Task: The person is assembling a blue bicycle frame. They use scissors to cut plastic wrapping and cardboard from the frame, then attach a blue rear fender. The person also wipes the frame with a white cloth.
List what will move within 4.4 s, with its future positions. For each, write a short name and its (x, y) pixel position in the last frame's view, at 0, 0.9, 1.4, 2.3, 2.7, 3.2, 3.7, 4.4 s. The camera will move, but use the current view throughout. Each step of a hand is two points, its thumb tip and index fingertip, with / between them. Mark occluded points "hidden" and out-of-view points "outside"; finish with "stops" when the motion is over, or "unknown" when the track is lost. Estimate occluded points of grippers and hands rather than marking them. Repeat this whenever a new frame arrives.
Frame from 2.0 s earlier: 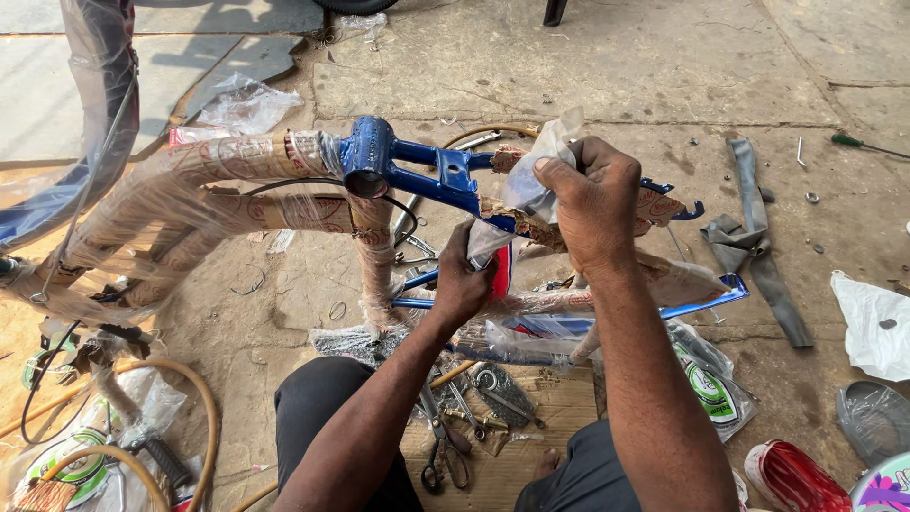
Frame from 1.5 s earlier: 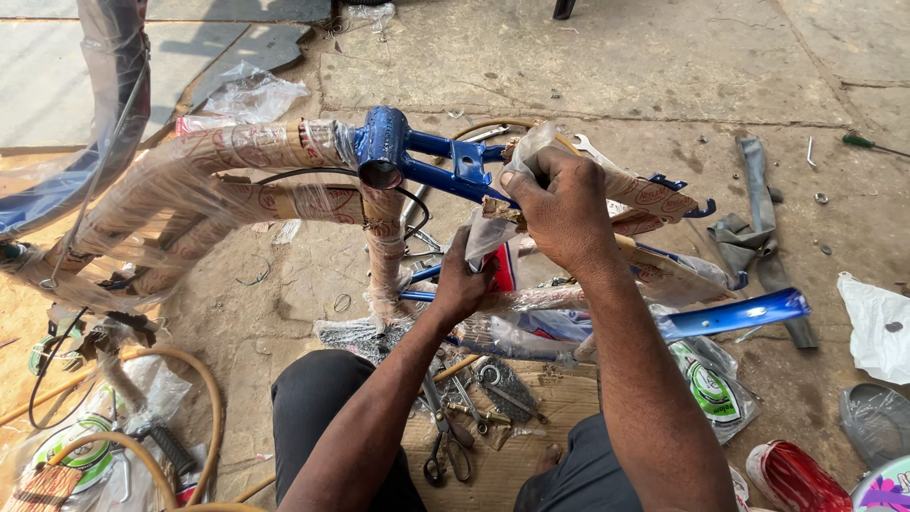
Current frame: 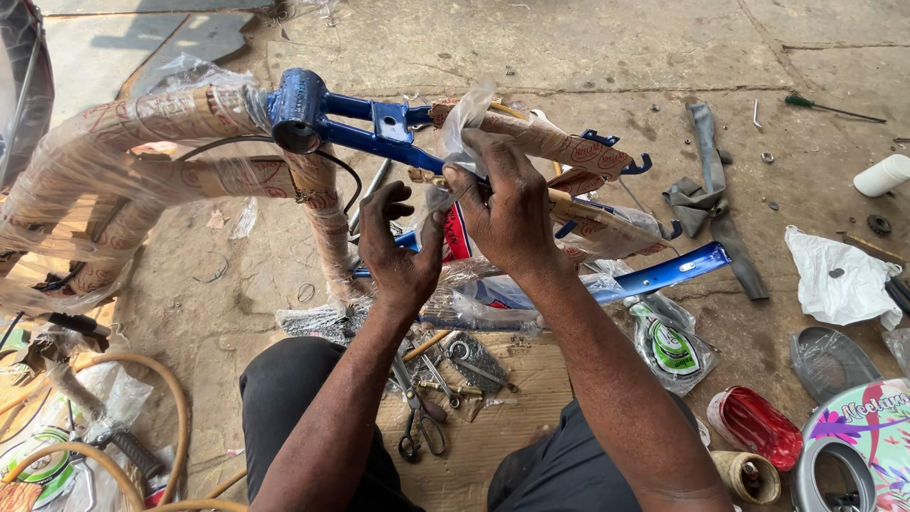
left hand: (435, 213)/(399, 185) (544, 306)/(548, 285) (551, 281)/(556, 256) (549, 279)/(557, 262) (551, 275)/(554, 254) (535, 302)/(549, 285) (458, 323)/(471, 318) (455, 332)/(461, 329)
right hand: (452, 169)/(467, 134) (551, 247)/(558, 219) (582, 222)/(588, 205) (584, 222)/(588, 207) (562, 250)/(561, 232) (568, 314)/(564, 285) (495, 369)/(496, 363) (458, 370)/(458, 359)

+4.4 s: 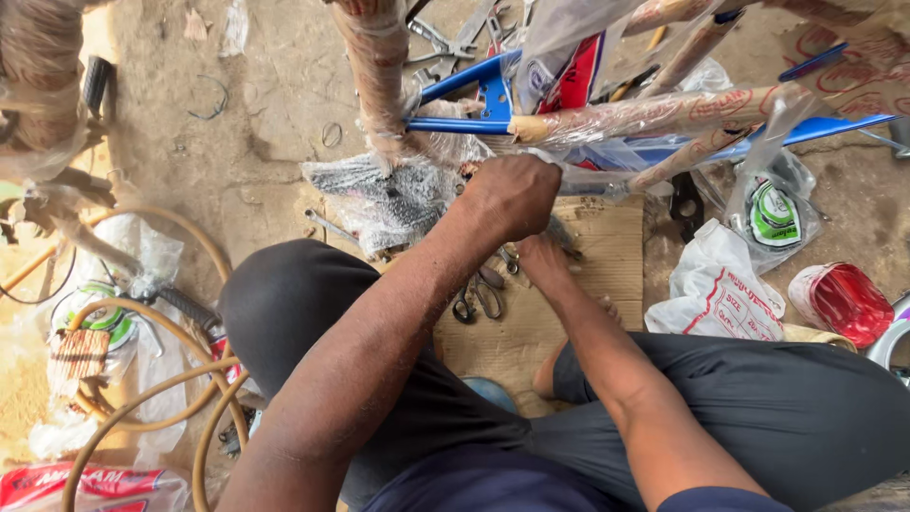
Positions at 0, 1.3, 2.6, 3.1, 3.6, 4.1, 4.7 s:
large metal scissors: (476, 292) (476, 292) (476, 292) (476, 292) (479, 311) stops
left hand: (532, 195)/(538, 190) (618, 174)/(611, 179) (543, 197)/(542, 185) (488, 193)/(488, 194) (497, 192)/(493, 183) (490, 179)/(498, 170) (493, 168)/(492, 144)
right hand: (515, 228)/(514, 214) (624, 203)/(627, 181) (531, 239)/(536, 233) (450, 247)/(469, 222) (447, 286)/(454, 279) (481, 262)/(472, 258) (478, 252)/(468, 245)

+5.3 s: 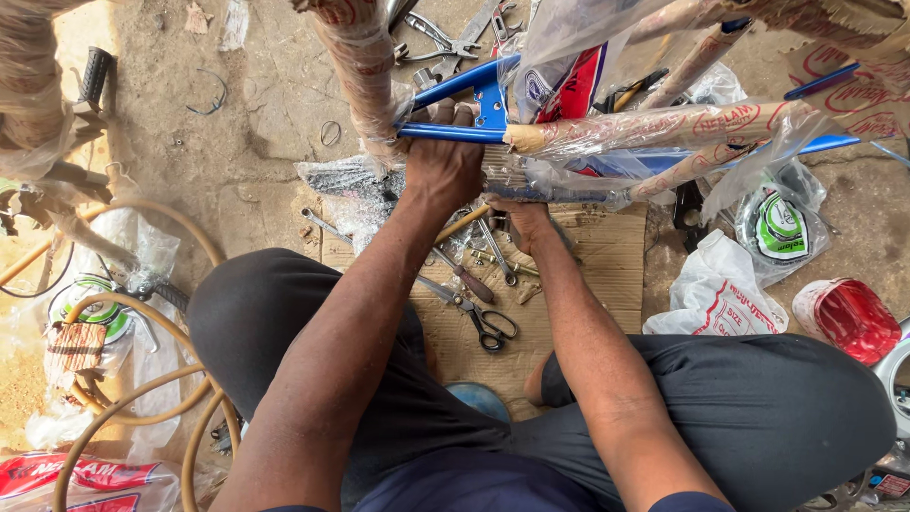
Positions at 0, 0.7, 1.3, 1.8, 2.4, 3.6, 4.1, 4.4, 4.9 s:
yellow rubber hose: (462, 223) (487, 217) (528, 271) stops
left hand: (471, 161)/(476, 124) (466, 132)/(467, 104) (472, 144)/(476, 115) (478, 151)/(482, 142) (530, 170)/(518, 168) (575, 134)/(568, 165) (571, 142)/(562, 168) stops
right hand: (480, 192)/(483, 189) (456, 247)/(446, 223) (479, 282)/(468, 280) (486, 271)/(474, 263) (543, 192)/(541, 176) (594, 153)/(589, 153) (584, 160)/(580, 152) (582, 163)/(581, 156) (578, 164)/(573, 153)

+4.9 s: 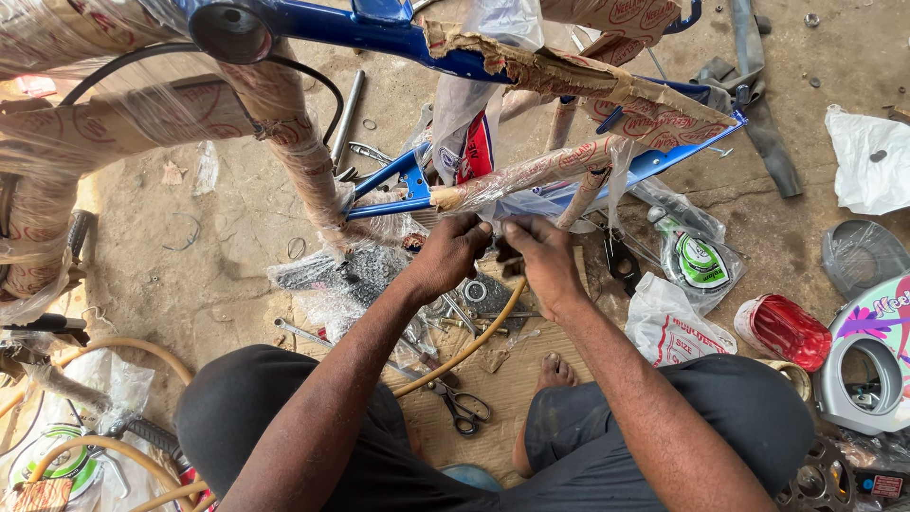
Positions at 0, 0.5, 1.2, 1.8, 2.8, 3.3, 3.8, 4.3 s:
blue fender in plastic sleeve: (523, 202) (523, 202) (523, 202) (487, 206) (537, 200) (564, 207) (551, 210) (547, 210)
small metal bolt: (496, 232) (495, 242) (487, 225) hidden hidden hidden (503, 254) hidden
left hand: (488, 224)/(488, 245) (487, 225)/(490, 243) (483, 215)/(487, 230) (476, 128)/(413, 71) (459, 137)/(419, 103) (442, 170)/(429, 151) (474, 171)/(456, 153) (479, 193)/(466, 189)
right hand: (504, 241)/(499, 233) (503, 243)/(501, 231) (490, 233)/(486, 217) (522, 92)/(518, 83) (439, 133)/(427, 126) (458, 160)/(445, 150) (508, 252)/(505, 245) (430, 354)/(435, 366)

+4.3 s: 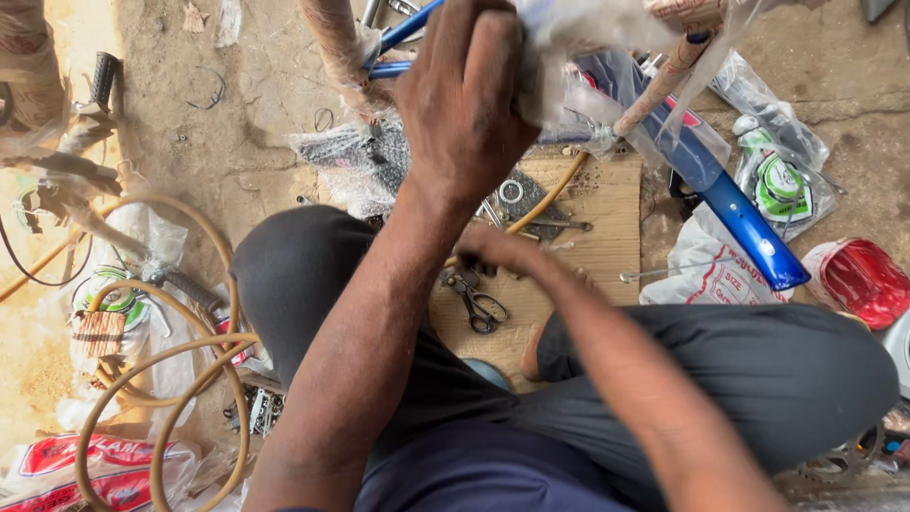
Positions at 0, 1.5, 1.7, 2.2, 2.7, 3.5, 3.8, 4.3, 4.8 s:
blue fender in plastic sleeve: (619, 82) (694, 109) (719, 106) (729, 94) (705, 99) (722, 105) (741, 124) (726, 125) (728, 122)
large metal scissors: (469, 294) (590, 226) (574, 223) (589, 173) (592, 161) (574, 130) (555, 136) (573, 201) (485, 290)
left hand: (534, 41)/(518, 29) (543, 68)/(542, 13) (514, 68)/(520, 25) (510, 88)/(522, 31) (526, 75)/(528, 21) (508, 74)/(519, 20) (486, 86)/(498, 27) (483, 88)/(499, 26) (482, 70)/(504, 29)
right hand: (453, 248)/(457, 261) (557, 166)/(546, 191) (533, 170)/(530, 199) (538, 131)/(540, 162) (538, 123)/(541, 156) (532, 120)/(527, 137) (500, 109)/(491, 124) (503, 96)/(478, 128) (442, 224)/(450, 252)

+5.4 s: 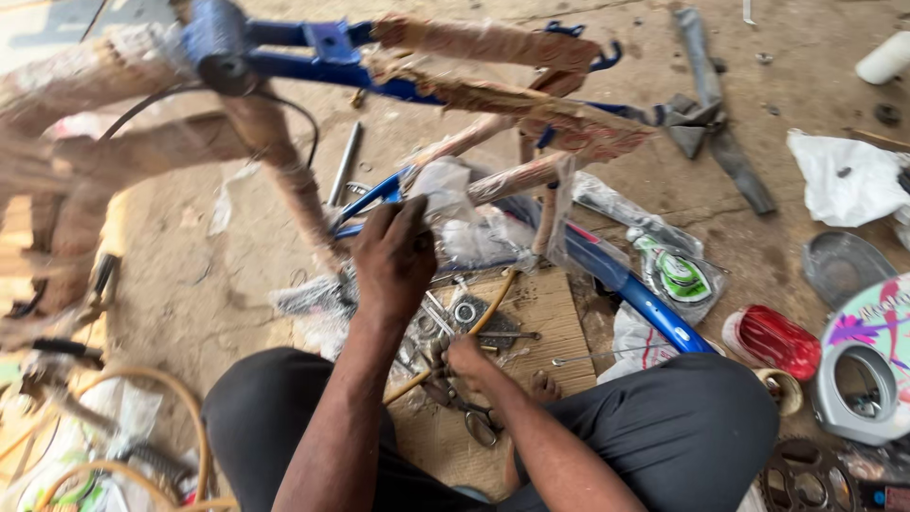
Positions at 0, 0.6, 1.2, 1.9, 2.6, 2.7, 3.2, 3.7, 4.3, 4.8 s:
blue fender in plastic sleeve: (566, 239) (562, 241) (543, 228) (543, 230) (541, 230) (539, 230) (543, 231) (561, 242) (550, 224) (509, 184)
left hand: (417, 224)/(424, 198) (430, 228)/(427, 194) (445, 215)/(437, 184) (440, 218)/(435, 185) (435, 223)/(432, 188) (434, 225)/(430, 189) (435, 216)/(426, 182) (439, 178)/(439, 155) (447, 152)/(437, 121) (419, 111)/(413, 106)
right hand: (436, 346)/(428, 350) (450, 239)/(439, 228) (459, 200)/(451, 187) (455, 200)/(438, 193) (447, 206)/(436, 198) (446, 207)/(433, 200) (447, 195)/(444, 192) (461, 169)/(451, 141) (449, 154)/(441, 150) (443, 111)/(419, 111)

